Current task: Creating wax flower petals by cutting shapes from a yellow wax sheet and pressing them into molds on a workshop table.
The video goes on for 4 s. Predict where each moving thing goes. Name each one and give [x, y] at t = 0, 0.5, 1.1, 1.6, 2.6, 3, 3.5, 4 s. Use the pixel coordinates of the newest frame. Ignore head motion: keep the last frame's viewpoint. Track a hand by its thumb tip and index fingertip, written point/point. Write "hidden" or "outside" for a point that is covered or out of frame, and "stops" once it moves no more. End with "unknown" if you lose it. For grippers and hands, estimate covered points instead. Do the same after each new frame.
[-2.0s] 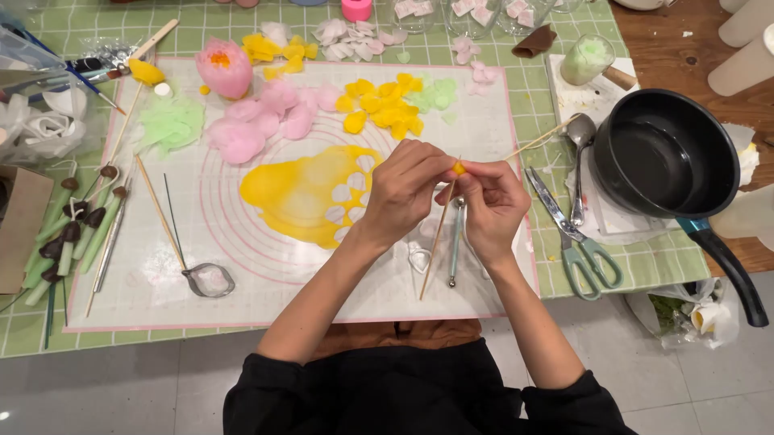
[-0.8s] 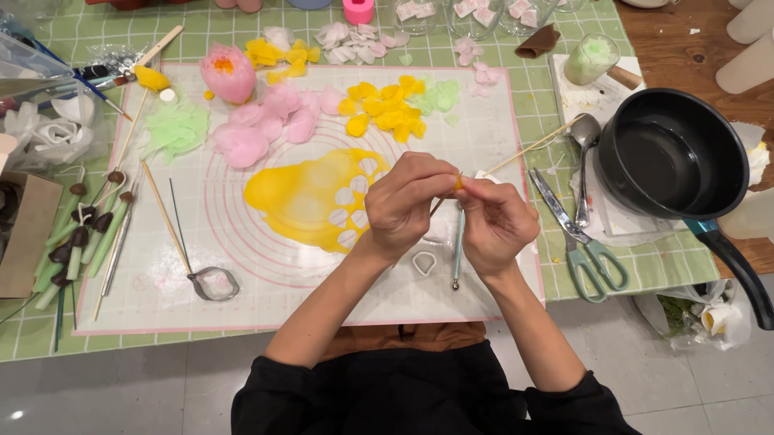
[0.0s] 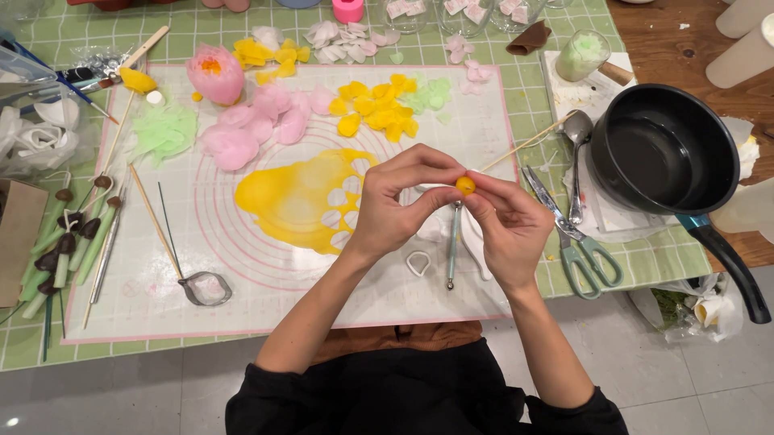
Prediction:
yellow wax flower bud: [466, 185] [466, 180] [457, 188] [451, 177] [454, 197] [460, 179] [464, 177] [463, 186]
wooden skewer: hidden hidden hidden [394, 238] hidden hidden [482, 279] [479, 256]
left hand: [457, 197]/[460, 176] [457, 192]/[463, 162] [452, 199]/[458, 183] [447, 185]/[455, 166] [456, 214]/[465, 184] [452, 184]/[450, 170] [453, 187]/[454, 174] [463, 209]/[466, 159]
right hand: [471, 196]/[475, 173] [472, 192]/[477, 168] [459, 198]/[465, 179] [451, 186]/[457, 166] [459, 199]/[463, 181] [464, 193]/[460, 167] [465, 196]/[464, 168] [471, 196]/[464, 188]

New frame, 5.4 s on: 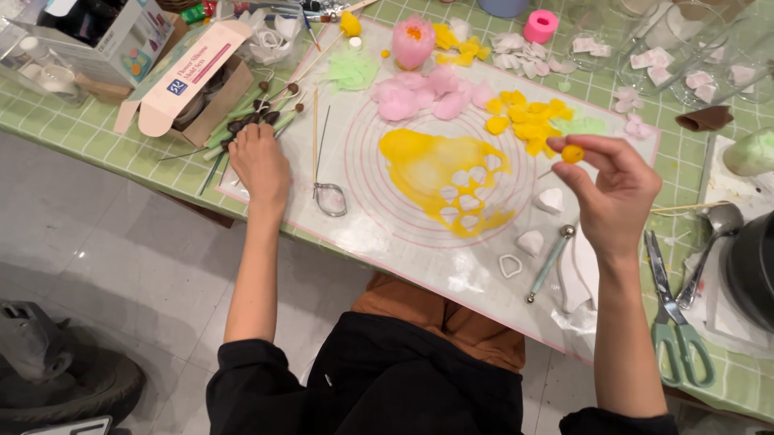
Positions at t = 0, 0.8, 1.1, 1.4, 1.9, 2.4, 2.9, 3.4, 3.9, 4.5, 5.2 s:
yellow wax flower bud: [572, 153] [606, 130] [608, 139] [613, 145] [607, 151] [611, 153] [617, 154] [620, 157] [621, 155] [629, 163] [648, 176]
wooden skewer: [543, 174] [570, 160] [579, 154] [588, 150] [588, 152] [587, 155] [591, 158] [591, 162] [590, 161] [589, 166] [649, 142]
silver metal needle tool: hidden [377, 39] outside [693, 33] [686, 36] [688, 29] [689, 37] [688, 44] [691, 30] [693, 46] [688, 72]
left hand: [271, 144]/[270, 136] [361, 27]/[365, 23] [606, 5]/[603, 12] [678, 47]/[665, 56] [677, 57]/[665, 65] [676, 53]/[659, 66] [669, 57]/[654, 72] [668, 68]/[650, 81] [650, 57]/[655, 64] [651, 74]/[652, 79] [644, 108]/[651, 107]
right hand: [557, 166]/[572, 140] [594, 143]/[611, 111] [602, 148]/[611, 127] [610, 152]/[613, 128] [604, 156]/[608, 138] [610, 158]/[613, 137] [615, 160]/[621, 139] [616, 161]/[622, 141] [618, 161]/[624, 141] [621, 165]/[638, 152] [635, 174]/[661, 170]

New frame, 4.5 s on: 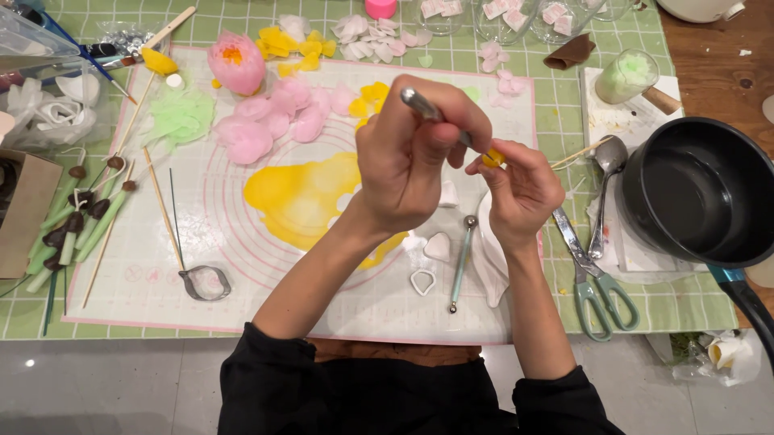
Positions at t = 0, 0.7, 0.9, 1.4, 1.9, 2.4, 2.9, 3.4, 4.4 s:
yellow wax flower bud: [492, 158] [516, 164] [518, 162] [517, 163] [535, 149] [559, 124] [561, 123] [536, 122] [463, 239]
wooden skewer: [456, 173] [506, 127] [505, 128] [491, 129] [494, 118] [538, 89] [586, 75] [532, 124] [420, 224]
silver metal needle tool: [450, 126] [459, 157] [444, 151] [454, 151] [439, 129] [436, 43] [448, 80] [184, 222] [153, 239]
left hand: [442, 126]/[454, 114] [450, 170]/[463, 153] [433, 166]/[449, 146] [446, 162]/[459, 146] [423, 145]/[446, 127] [396, 35]/[408, 33] [460, 65]/[475, 54] [168, 233]/[186, 185] [405, 211]/[406, 201]
right hand: [486, 162]/[497, 144] [503, 165]/[526, 156] [506, 163]/[528, 154] [507, 164]/[526, 153] [528, 153]/[536, 125] [547, 127]/[564, 108] [540, 122]/[571, 121] [515, 120]/[569, 96] [446, 241]/[455, 216]

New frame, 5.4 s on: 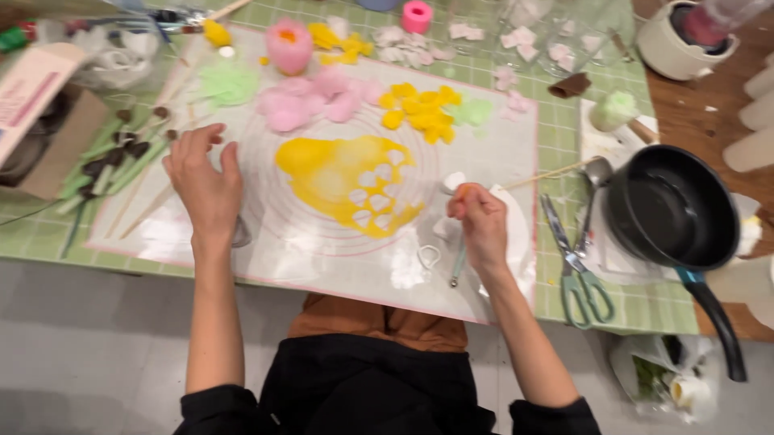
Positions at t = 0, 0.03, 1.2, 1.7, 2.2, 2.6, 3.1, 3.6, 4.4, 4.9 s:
yellow wax flower bud: [461, 192] [458, 192] [404, 218] [402, 209] [401, 201] [400, 195] stops
small white petal cutter: [428, 256] [428, 256] [428, 256] [428, 256] [428, 256] [429, 255] [264, 134] [329, 146] [333, 148] [332, 151]
left hand: [233, 149]/[223, 130] [245, 150]/[237, 131] [372, 192]/[375, 178] [389, 207]/[394, 190] [403, 220]/[411, 200] [434, 266]/[435, 241] [271, 142]/[255, 120] [332, 156]/[328, 139] stops
right hand: [470, 189]/[456, 200] [469, 189]/[455, 201] [400, 236]/[399, 206] [397, 200]/[397, 193] [509, 204]/[504, 188] [520, 228]/[513, 217] [452, 186]/[446, 176] [353, 157]/[342, 140] [359, 153]/[338, 147] [358, 153]/[342, 152]

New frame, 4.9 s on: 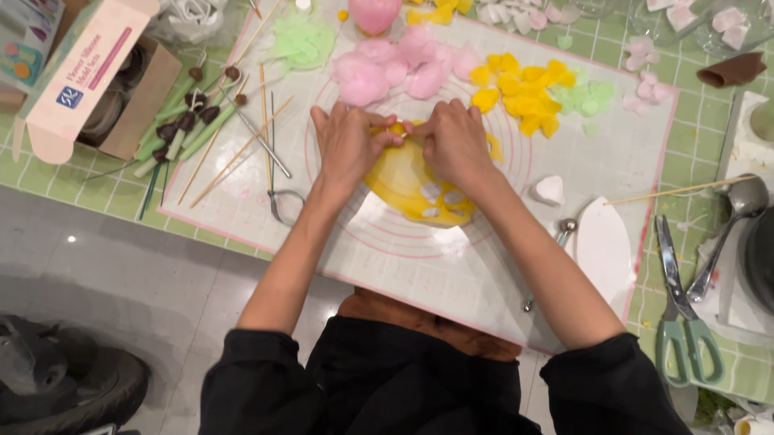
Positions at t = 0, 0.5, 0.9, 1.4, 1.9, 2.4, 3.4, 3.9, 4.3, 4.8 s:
small white petal cutter: [398, 129] [394, 131] [393, 131] [395, 132] [401, 130] [398, 128] [477, 201] [491, 256] [490, 244] [486, 262]
yellow wax petal: hidden hidden hidden hidden hidden hidden [476, 199] [500, 257] [522, 242] [545, 187]
left hand: [403, 138]/[391, 119] [399, 142]/[395, 117] [395, 142]/[395, 124] [393, 147]/[399, 119] [392, 143]/[405, 118] [389, 140]/[402, 113] [470, 206]/[477, 190] [495, 253]/[494, 245] [489, 240]/[501, 236] [492, 229]/[491, 221]
right hand: [427, 135]/[409, 131] [423, 141]/[403, 127] [408, 145]/[404, 125] [395, 160]/[406, 122] [393, 156]/[406, 114] [394, 158]/[412, 115] [483, 222]/[485, 187] [513, 269]/[505, 250] [540, 246]/[536, 238] [558, 187]/[556, 184]

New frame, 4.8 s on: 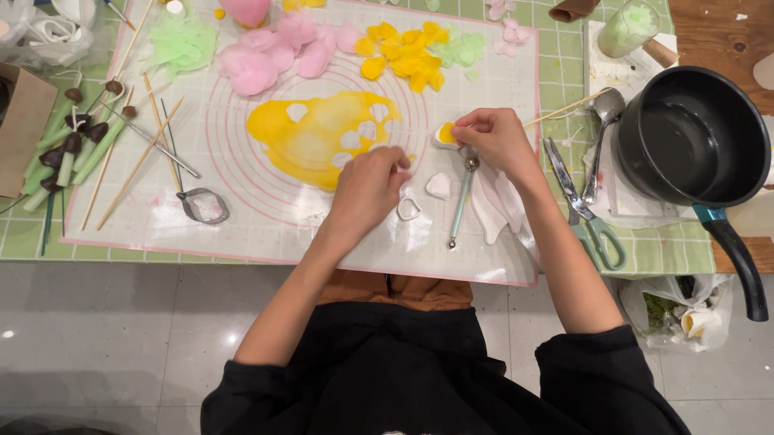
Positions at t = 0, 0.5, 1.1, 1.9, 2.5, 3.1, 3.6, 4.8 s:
yellow wax petal: [447, 133] [451, 140] [453, 137] [477, 138] hidden hidden hidden hidden
white petal mold half: [445, 137] [449, 138] [453, 135] [477, 138] [456, 147] [441, 136] [429, 137] [414, 136]
white petal mold half: [438, 185] [438, 185] [438, 185] [440, 184] [449, 140] [439, 132] [428, 131] [412, 129]
tiny yellow wax ball: [219, 13] [219, 13] [219, 13] [219, 13] [219, 13] [219, 13] [222, 12] outside
left hand: [404, 175]/[401, 168] [446, 132]/[434, 129] [448, 134]/[439, 123] [437, 201]/[449, 176] [454, 162]/[440, 137] [397, 135]/[382, 110] [218, 14]/[209, 1] outside
right hand: [458, 130]/[456, 129] [456, 132]/[463, 134] [466, 135]/[458, 118] [492, 139]/[484, 117] [477, 142]/[458, 125] [443, 138]/[431, 122] [432, 134]/[417, 125] [418, 134]/[404, 120]

